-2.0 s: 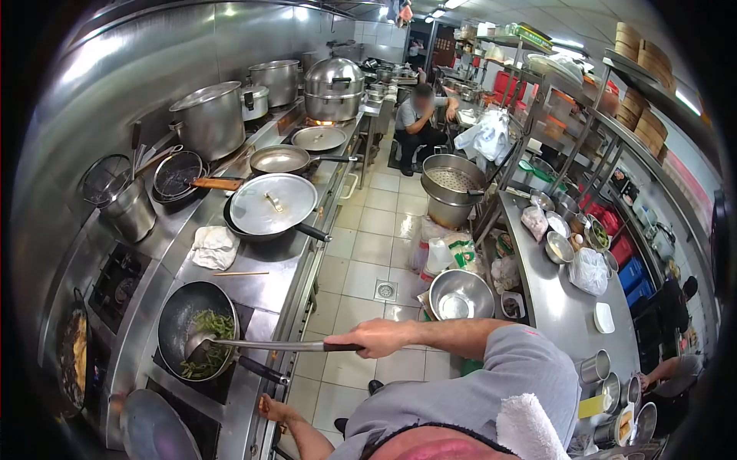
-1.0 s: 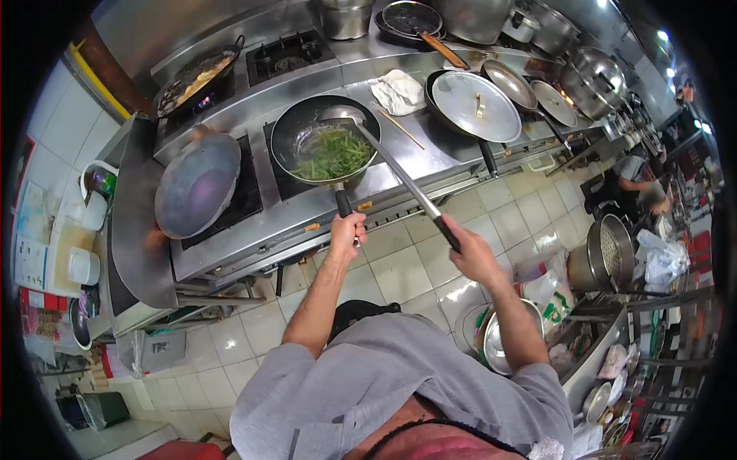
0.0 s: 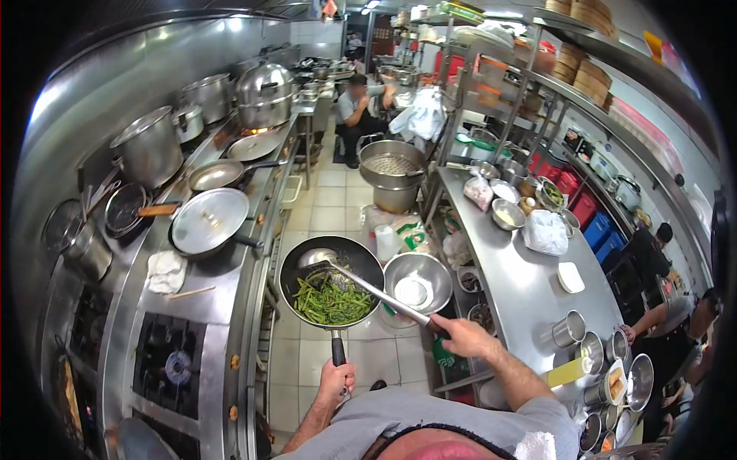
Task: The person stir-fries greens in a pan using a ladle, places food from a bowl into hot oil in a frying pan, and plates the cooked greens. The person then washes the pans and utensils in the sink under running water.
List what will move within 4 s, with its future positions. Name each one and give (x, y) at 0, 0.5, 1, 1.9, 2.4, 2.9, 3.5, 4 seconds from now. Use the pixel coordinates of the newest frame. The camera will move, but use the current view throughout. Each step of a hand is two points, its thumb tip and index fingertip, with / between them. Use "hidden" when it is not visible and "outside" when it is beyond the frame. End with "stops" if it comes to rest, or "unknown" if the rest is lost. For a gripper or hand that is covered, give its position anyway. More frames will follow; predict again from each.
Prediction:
black frying pan: (332, 282) (365, 215) (336, 188) (341, 196) (356, 203) (381, 193) (479, 202) (551, 219)
long steel ladle with dark handle: (375, 291) (418, 236) (372, 225) (357, 232) (360, 201) (383, 203) (491, 232) (560, 250)
stir-fried greens: (330, 300) (364, 235) (332, 205) (340, 212) (346, 185) (372, 170) (476, 183) (561, 200)
left hand: (353, 367)/(345, 364) (377, 297)/(370, 295) (342, 256)/(338, 255) (345, 256)/(342, 253) (352, 263)/(348, 262) (360, 257)/(356, 254) (444, 262)/(440, 258) (509, 267)/(507, 262)
right hand: (448, 342)/(436, 318) (472, 297)/(468, 271) (412, 278)/(410, 255) (358, 265)/(368, 256) (363, 220)/(368, 221) (389, 234)/(388, 232) (497, 276)/(491, 265) (555, 286)/(554, 279)

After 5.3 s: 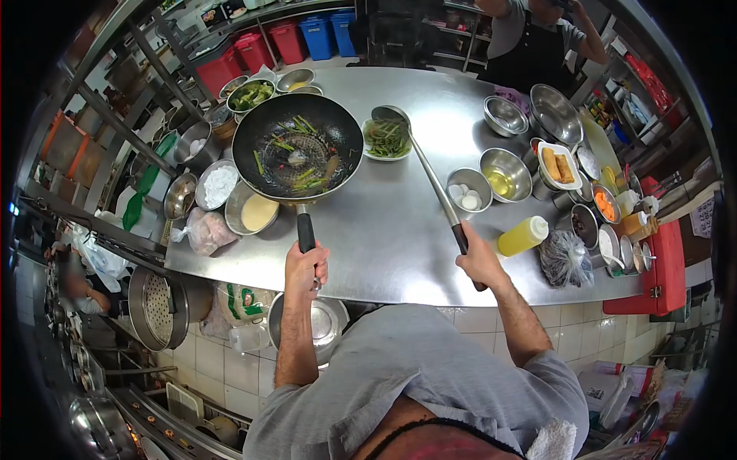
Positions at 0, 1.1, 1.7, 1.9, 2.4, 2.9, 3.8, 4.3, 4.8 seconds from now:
black frying pan: (297, 146) (338, 127) (355, 106) (358, 98) (353, 89) (352, 85) (339, 83) (460, 105) (672, 336)
long steel ladle with dark handle: (432, 181) (422, 153) (428, 121) (421, 133) (439, 117) (453, 132) (467, 149) (571, 251) (645, 419)
left hand: (325, 249)/(316, 246) (356, 226)/(346, 223) (370, 206)/(360, 202) (367, 199)/(358, 193) (363, 187)/(355, 182) (355, 178)/(348, 174) (352, 173)/(344, 170) (450, 225)/(449, 217) (610, 353)/(614, 346)
right hand: (462, 259)/(465, 221) (473, 240)/(466, 197) (514, 204)/(489, 169) (515, 204)/(487, 169) (520, 191)/(494, 152) (545, 196)/(514, 167) (527, 248)/(517, 207) (525, 346)/(528, 300) (600, 436)/(610, 415)

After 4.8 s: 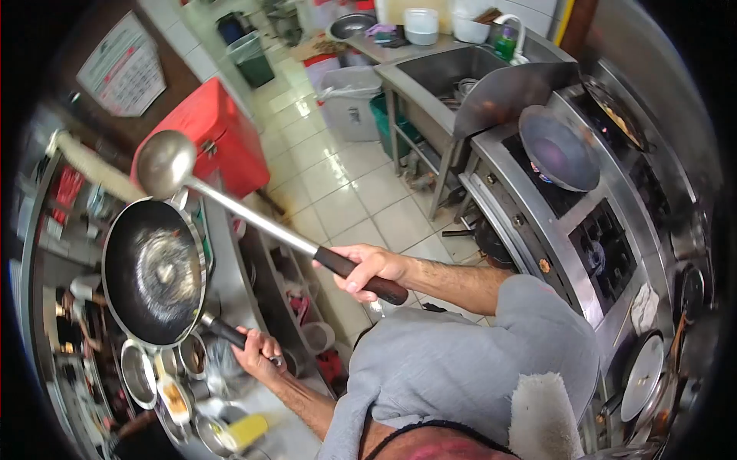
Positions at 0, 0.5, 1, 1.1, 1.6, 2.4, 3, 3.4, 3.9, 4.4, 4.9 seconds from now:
black frying pan: (155, 273) (340, 64) (441, 51) (451, 54) (464, 65) (472, 67) (461, 82) (448, 114) stops
long steel ladle with dark handle: (263, 224) (391, 72) (440, 53) (444, 50) (451, 65) (447, 58) (436, 75) (425, 85) stops
round steel lid with handle: hidden (460, 104) (460, 104) (460, 104) (454, 105) (458, 114) (485, 78) (482, 77) (476, 104) (471, 108) (471, 108)
left hand: (252, 330)/(243, 327) (331, 133)/(328, 130) (416, 78)/(414, 79) (426, 77)/(423, 78) (438, 70)/(437, 71) (439, 70)/(436, 70) (419, 84)/(425, 82) (418, 94)/(423, 93) (410, 49)/(414, 52) outside outside
right hand: (351, 288)/(317, 268) (395, 126)/(394, 117) (423, 74)/(427, 76) (425, 67)/(428, 70) (457, 107)/(463, 113) (460, 105)/(463, 111) (479, 67)/(485, 71) (484, 68)/(490, 73) (478, 101)/(484, 105) (525, 59)/(530, 70) (525, 61)/(525, 64)

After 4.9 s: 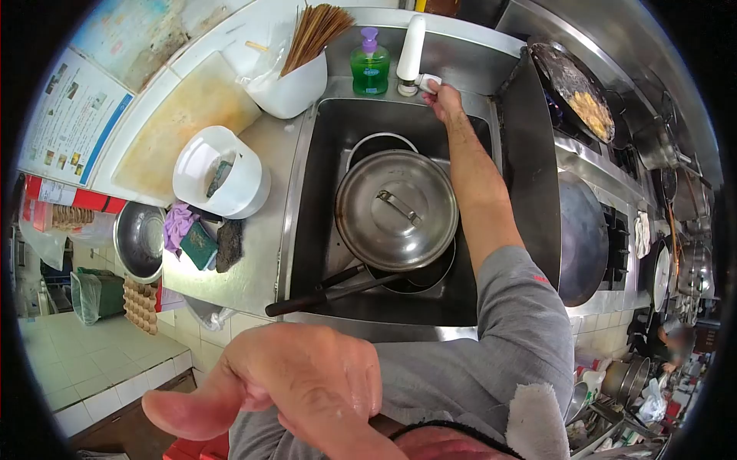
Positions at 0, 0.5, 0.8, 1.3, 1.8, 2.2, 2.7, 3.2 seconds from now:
left hand: (139, 395)/(421, 448) (141, 400)/outside (149, 437)/outside (382, 155)/(386, 146) (416, 85)/(414, 100) (398, 253)/(403, 228) (425, 338)/(411, 328) (426, 332)/(410, 322)
right hand: (428, 80)/(427, 81) (425, 84)/(434, 78) (425, 85)/(434, 78) (384, 117)/(384, 107) (440, 289)/(441, 270) (488, 376)/(487, 371) (539, 313)/(536, 309) (544, 306)/(539, 301)

